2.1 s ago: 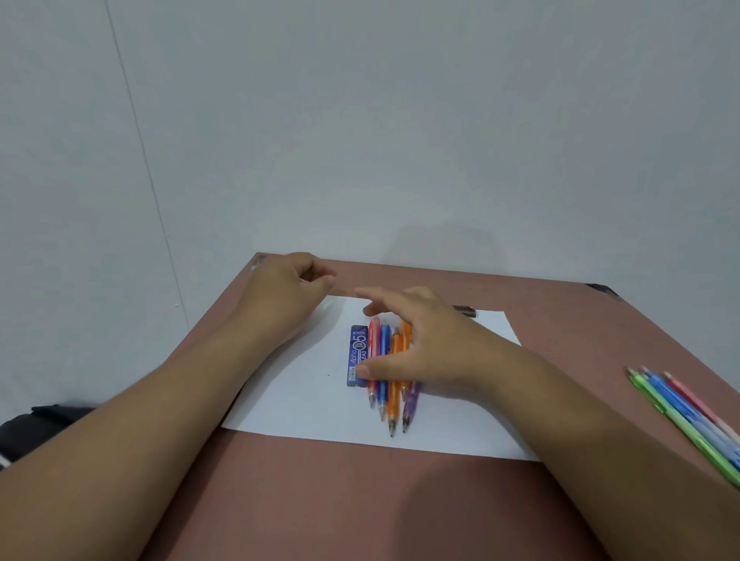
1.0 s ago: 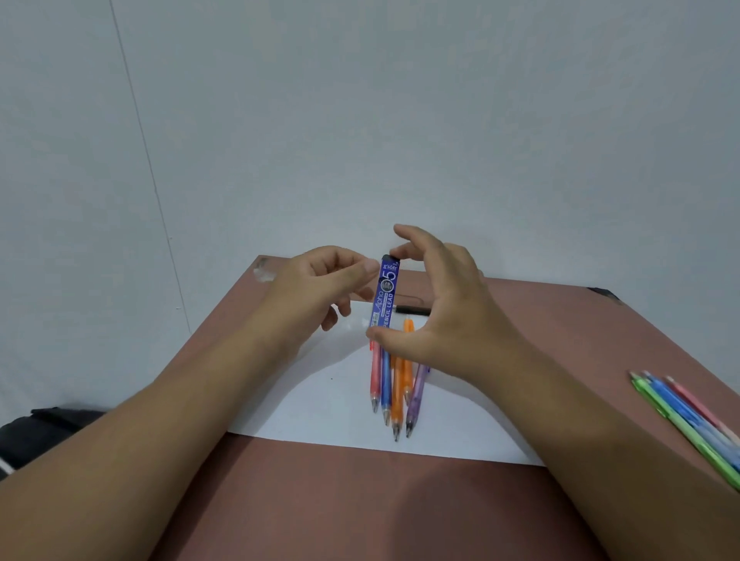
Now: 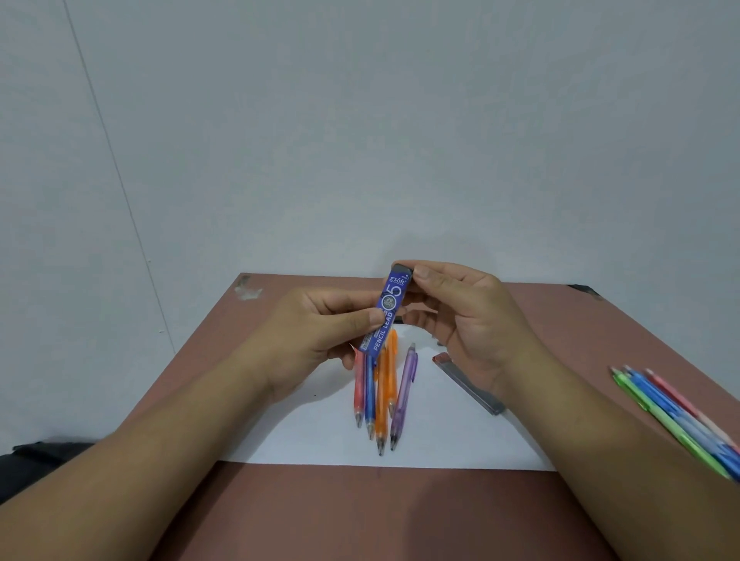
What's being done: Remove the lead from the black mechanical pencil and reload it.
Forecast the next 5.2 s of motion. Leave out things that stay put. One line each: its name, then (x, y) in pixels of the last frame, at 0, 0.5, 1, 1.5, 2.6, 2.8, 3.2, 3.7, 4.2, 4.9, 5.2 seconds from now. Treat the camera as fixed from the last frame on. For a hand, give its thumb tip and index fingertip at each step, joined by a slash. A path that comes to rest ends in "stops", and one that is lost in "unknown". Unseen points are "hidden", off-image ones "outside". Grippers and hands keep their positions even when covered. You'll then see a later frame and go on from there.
blue pencil lead case: (386, 308) (386, 308) (388, 305) (447, 266) (422, 279) (410, 281) (409, 285) (415, 283) (417, 283) (413, 290) (419, 281)
left hand: (379, 315)/(399, 303) (381, 313)/(398, 302) (377, 310)/(392, 302) (362, 285)/(378, 297) (364, 292)/(398, 306) (362, 288)/(395, 302) (361, 286)/(394, 302) (355, 288)/(389, 306) stops
right hand: (419, 270)/(398, 271) (417, 265)/(394, 271) (411, 268)/(386, 271) (445, 256)/(442, 239) (441, 279)/(410, 222) (437, 273)/(411, 253) (440, 266)/(410, 249) (444, 273)/(408, 240) (444, 276)/(407, 234) (441, 286)/(405, 270) (445, 280)/(408, 225)

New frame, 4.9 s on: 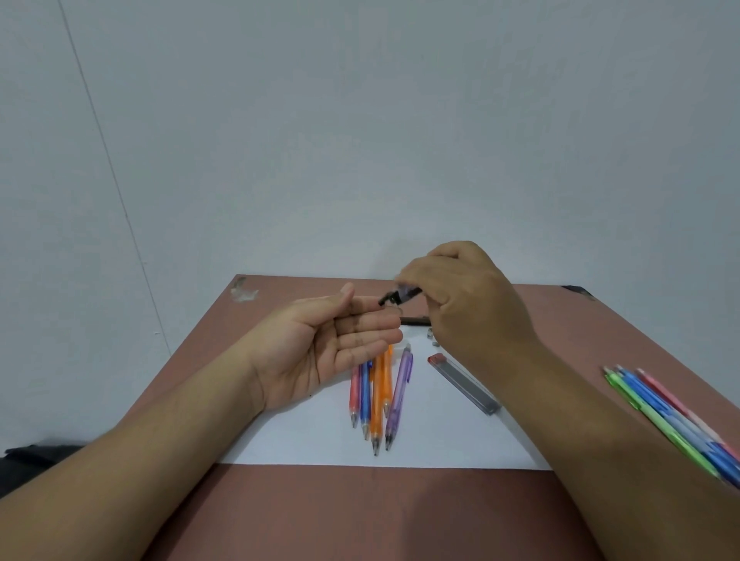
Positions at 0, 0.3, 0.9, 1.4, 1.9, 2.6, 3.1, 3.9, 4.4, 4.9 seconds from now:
blue pencil lead case: (408, 291) (414, 282) (406, 291) (405, 289) (414, 304) (400, 306) (395, 305) (405, 295) stops
left hand: (353, 291)/(386, 312) (354, 291)/(387, 311) (353, 289)/(386, 310) (354, 289)/(387, 311) (353, 291)/(380, 313) (352, 289)/(383, 315) (352, 289)/(384, 316) (344, 280)/(383, 316) (339, 275)/(381, 316) (335, 274)/(384, 316)
right hand: (436, 288)/(400, 271) (439, 282)/(403, 227) (432, 287)/(392, 258) (434, 301)/(385, 269) (415, 300)/(384, 259) (424, 298)/(377, 284) (423, 306)/(362, 283) (406, 289)/(364, 233) (402, 292)/(394, 204) (410, 287)/(389, 213)

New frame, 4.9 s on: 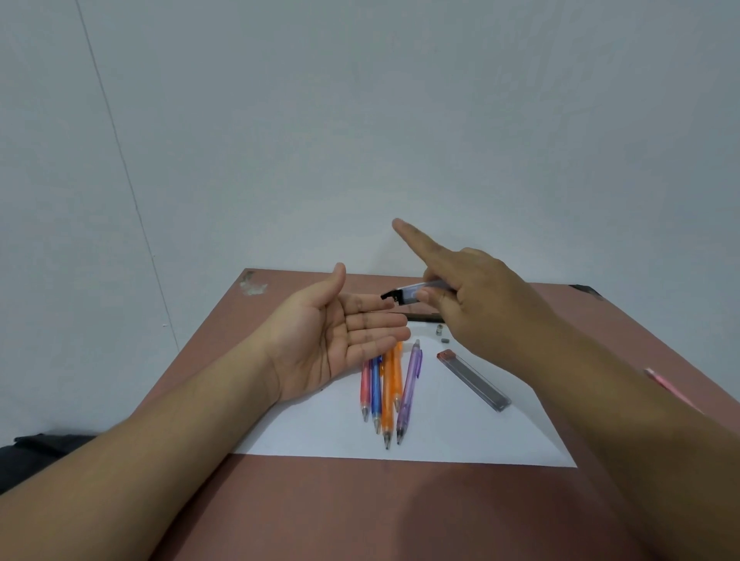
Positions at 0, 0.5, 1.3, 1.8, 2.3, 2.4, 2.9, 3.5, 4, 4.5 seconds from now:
right hand: (421, 283)/(403, 209) (422, 285)/(400, 216) (428, 284)/(399, 219) (431, 295)/(391, 245) (439, 292)/(386, 254) (430, 288)/(407, 219) (427, 284)/(405, 206) (427, 286)/(381, 246) (437, 289)/(386, 270) (436, 288)/(394, 256)

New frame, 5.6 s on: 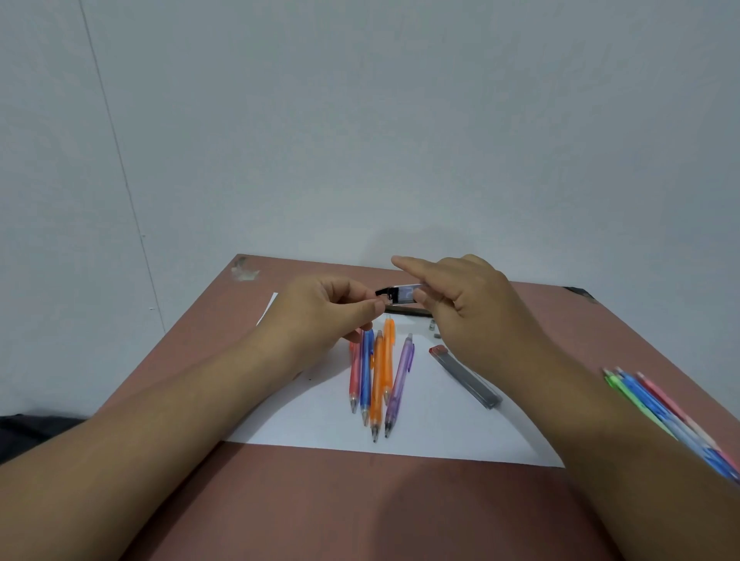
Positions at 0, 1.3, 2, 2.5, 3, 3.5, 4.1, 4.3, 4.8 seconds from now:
blue pencil lead case: (410, 294) (432, 291) (440, 290) (439, 285) (428, 281) (425, 295) (424, 301) (427, 304) (438, 346)
thin pencil lead: hidden (390, 296) (378, 283) hidden hidden hidden (369, 280) (367, 279) hidden
left hand: (383, 300)/(380, 307) (370, 286)/(374, 297) (345, 272)/(352, 286) (372, 288)/(377, 303) (381, 291)/(385, 302) (370, 285)/(372, 297) (347, 275)/(359, 288) stops
right hand: (418, 286)/(394, 250) (442, 284)/(428, 244) (447, 285)/(432, 250) (443, 281)/(432, 261) (433, 283)/(426, 270) (424, 290)/(429, 281) (424, 292)/(439, 254) (431, 293)/(440, 256) (431, 332)/(423, 306)

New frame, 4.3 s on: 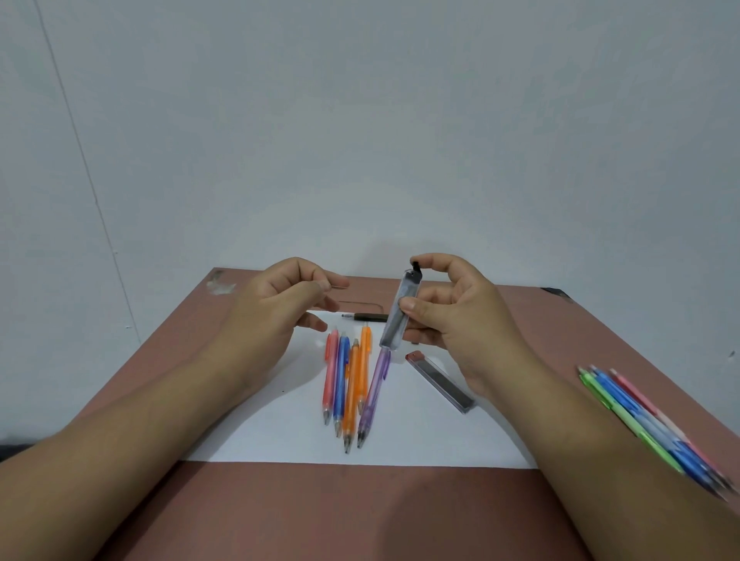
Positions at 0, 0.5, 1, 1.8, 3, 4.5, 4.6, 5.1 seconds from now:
blue pencil lead case: (399, 310) (412, 352) (410, 400) stops
black mechanical pencil: (376, 317) (376, 317) (376, 317) (376, 317) (414, 317) (394, 267) (396, 269) (397, 273)
thin pencil lead: (338, 288) hidden hidden (370, 304) (446, 278) (432, 257) (429, 256) (421, 261)
left hand: (317, 283)/(329, 295) (320, 285)/(329, 295) (319, 284)/(327, 295) (353, 301)/(348, 309) (384, 308)/(385, 310) (362, 277)/(381, 266) (364, 278)/(384, 267) (367, 280)/(389, 272)
right hand: (403, 300)/(410, 262) (405, 338)/(396, 312) (406, 340)/(393, 342) (377, 313)/(376, 313) (453, 279)/(446, 287) (442, 261)/(434, 254) (438, 265)/(429, 258) (429, 270)/(424, 259)

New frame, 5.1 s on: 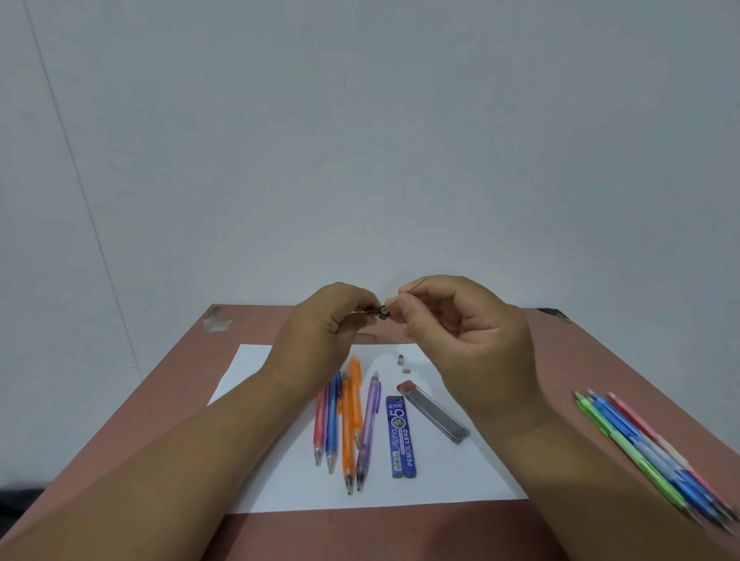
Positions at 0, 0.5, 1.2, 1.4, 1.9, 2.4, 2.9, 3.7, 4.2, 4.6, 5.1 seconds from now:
black mechanical pencil: (372, 311) (373, 311) (379, 310) (380, 310) (377, 303) (366, 290) (371, 296) (372, 304) (372, 308) stops
small pencil eraser: (407, 371) (407, 371) (407, 371) (407, 371) (407, 371) (407, 371) (405, 371) (423, 327) (421, 297) (417, 301) (416, 314)
left hand: (356, 312)/(376, 304) (358, 315)/(376, 305) (362, 315)/(379, 305) (366, 317)/(380, 306) (371, 314)/(376, 307) (360, 306)/(373, 296) (360, 308)/(376, 300) (365, 313)/(372, 302) (363, 315)/(375, 305) (364, 315)/(376, 307) (353, 309)/(370, 297)
right hand: (407, 304)/(402, 294) (405, 305)/(401, 293) (409, 302)/(405, 297) (409, 301)/(403, 292) (436, 304)/(424, 300) (412, 363)/(412, 372) (414, 369)/(412, 380) (429, 323)/(428, 332) (430, 300)/(427, 298) (425, 304)/(421, 302) (426, 316)/(417, 320)

